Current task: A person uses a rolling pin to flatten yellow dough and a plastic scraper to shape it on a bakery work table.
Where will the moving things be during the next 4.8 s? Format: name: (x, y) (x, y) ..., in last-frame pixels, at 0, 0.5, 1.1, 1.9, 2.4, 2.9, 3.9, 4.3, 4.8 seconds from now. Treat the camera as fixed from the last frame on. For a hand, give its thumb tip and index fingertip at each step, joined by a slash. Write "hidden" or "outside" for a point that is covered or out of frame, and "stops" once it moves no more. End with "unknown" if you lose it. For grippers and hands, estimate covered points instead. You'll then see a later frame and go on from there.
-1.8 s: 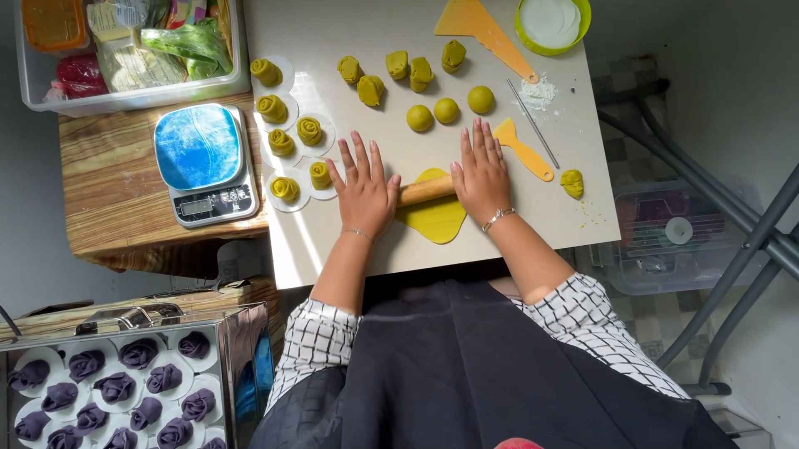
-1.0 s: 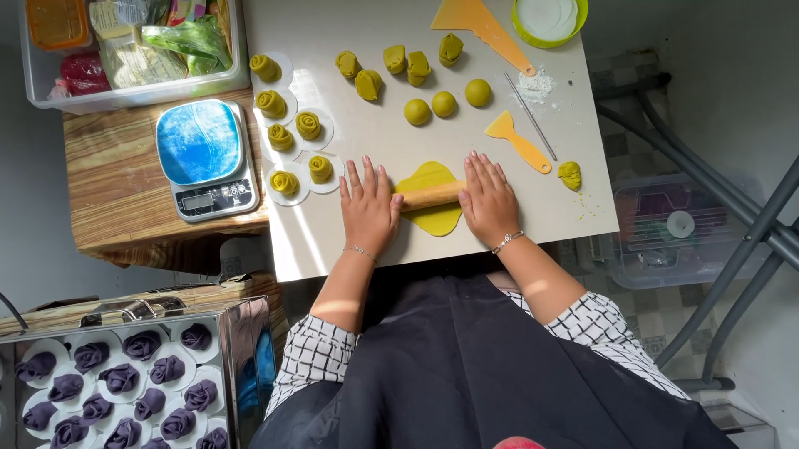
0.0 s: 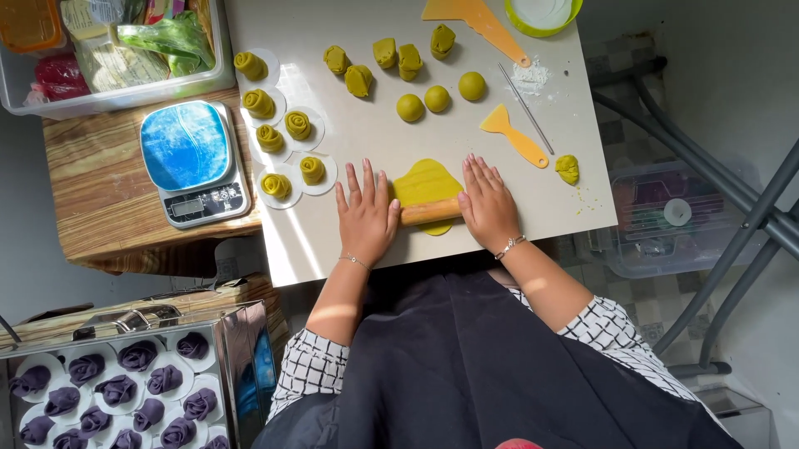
wooden rolling pin: (431, 212) (422, 184) (418, 179) (419, 185) (432, 208) (428, 212) (431, 211) (427, 200) (427, 195)
left hand: (396, 197)/(382, 169) (383, 149)/(364, 126) (380, 150)/(354, 125) (385, 155)/(357, 130) (401, 201)/(378, 173) (400, 203)/(377, 177) (402, 206)/(378, 178) (399, 188)/(372, 162) (398, 181)/(370, 154)
right hand: (459, 188)/(463, 158) (451, 134)/(464, 103) (449, 135)/(462, 103) (447, 142)/(460, 106) (459, 197)/(471, 164) (448, 188)/(457, 156) (456, 191)/(462, 160) (452, 169)/(462, 137) (453, 162)/(465, 130)

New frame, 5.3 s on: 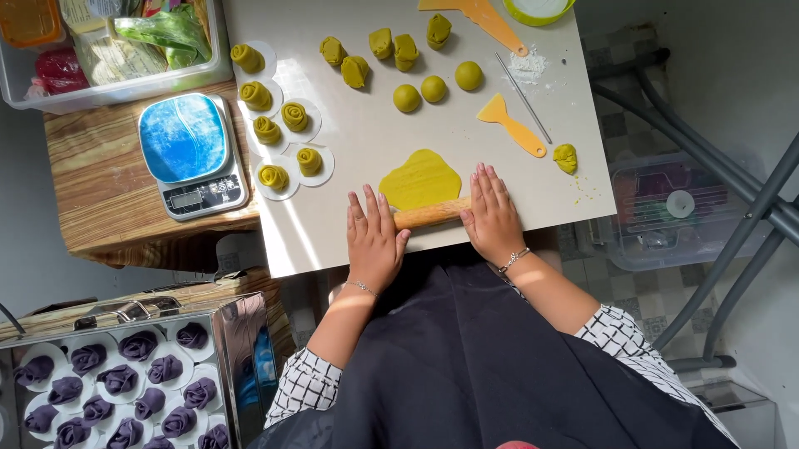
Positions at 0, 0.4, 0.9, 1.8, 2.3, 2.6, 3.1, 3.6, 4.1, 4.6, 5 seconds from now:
wooden rolling pin: (431, 215) (422, 183) (430, 199) (418, 178) (428, 206) (415, 171) (422, 195) (416, 172) (412, 160) (423, 195) (426, 216)
left hand: (410, 228)/(382, 193) (391, 164)/(360, 138) (401, 198)/(376, 168) (385, 161)/(356, 137) (407, 227)/(384, 192) (385, 149)/(360, 123) (399, 197)/(375, 168) (386, 151)/(358, 126) (381, 133)/(352, 108) (400, 206)/(379, 176) (412, 258)/(393, 224)
right hand: (461, 209)/(470, 174) (448, 145)/(460, 112) (457, 181)/(466, 149) (445, 135)/(456, 106) (457, 199)/(467, 166) (441, 125)/(453, 96) (452, 170)/(460, 140) (440, 128)/(452, 95) (432, 109)/(444, 72) (454, 185)/(460, 155) (467, 233)/(475, 204)

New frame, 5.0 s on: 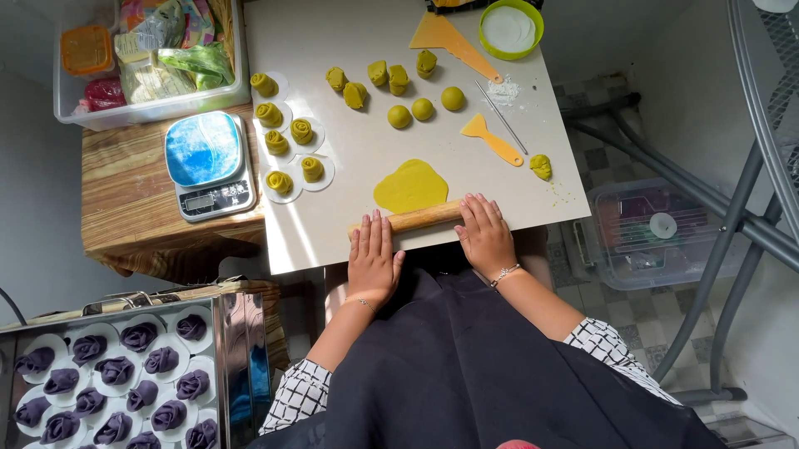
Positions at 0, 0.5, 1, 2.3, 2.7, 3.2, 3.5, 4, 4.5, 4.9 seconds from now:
wooden rolling pin: (418, 218) (421, 216) (466, 170) (470, 159) stops
left hand: (404, 253)/(386, 220) (396, 243)/(376, 212) (426, 210)/(405, 182) (385, 204)/(372, 186) (388, 207)/(368, 187) stops
right hand: (454, 228)/(461, 202) (456, 220)/(459, 198) (493, 203)/(512, 189) (531, 173)/(545, 159) (533, 175)/(549, 163) (538, 174)/(549, 167) (542, 174)/(550, 169) (532, 169)/(532, 159) (537, 165)/(533, 164) (542, 168)/(538, 156)

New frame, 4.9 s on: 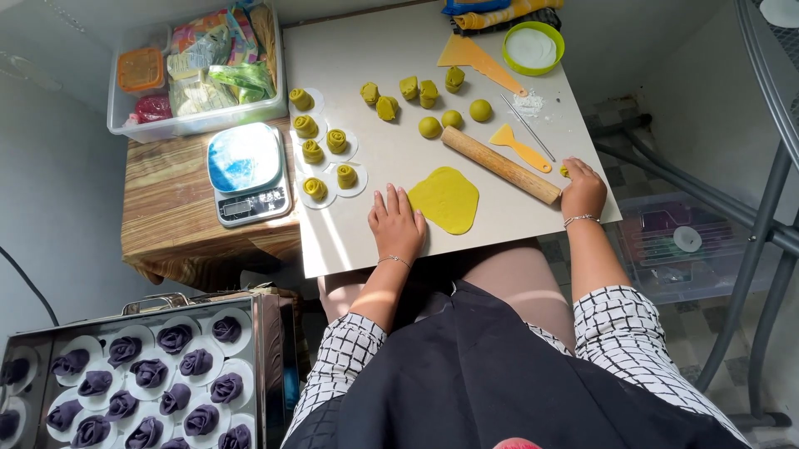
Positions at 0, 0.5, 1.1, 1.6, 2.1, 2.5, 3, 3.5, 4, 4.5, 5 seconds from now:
right hand: (570, 174)/(566, 161) (558, 168)/(563, 161) (571, 170)/(564, 166) (571, 172)/(572, 163) (570, 169)/(570, 171) (572, 170)/(570, 168) (569, 173)/(567, 178) (584, 171)/(579, 171) (586, 164)/(585, 152) (580, 182)/(580, 173) (599, 166)/(597, 167)

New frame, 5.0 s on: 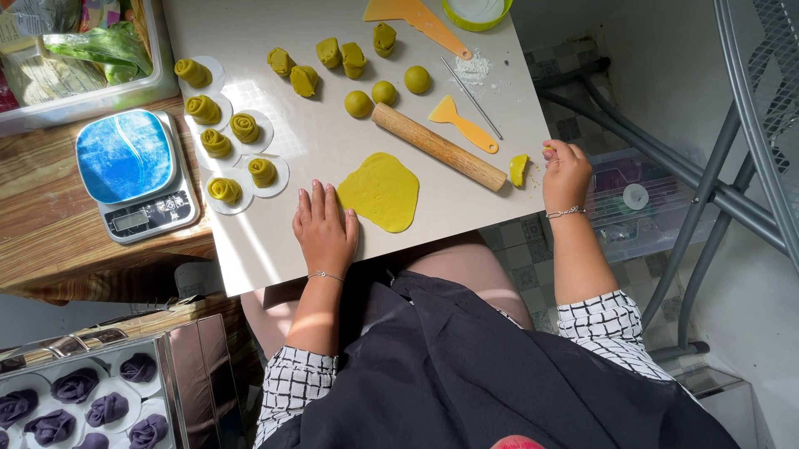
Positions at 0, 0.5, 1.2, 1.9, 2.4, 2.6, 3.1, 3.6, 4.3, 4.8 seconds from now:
right hand: (548, 148)/(545, 148) (542, 154)/(538, 157) (556, 153)/(543, 147) (514, 171)/(519, 156) (511, 168)/(518, 157) (513, 164)/(520, 153) (511, 164)/(515, 159) (526, 155)/(531, 152) (512, 173)/(511, 170) (524, 175)/(513, 169)

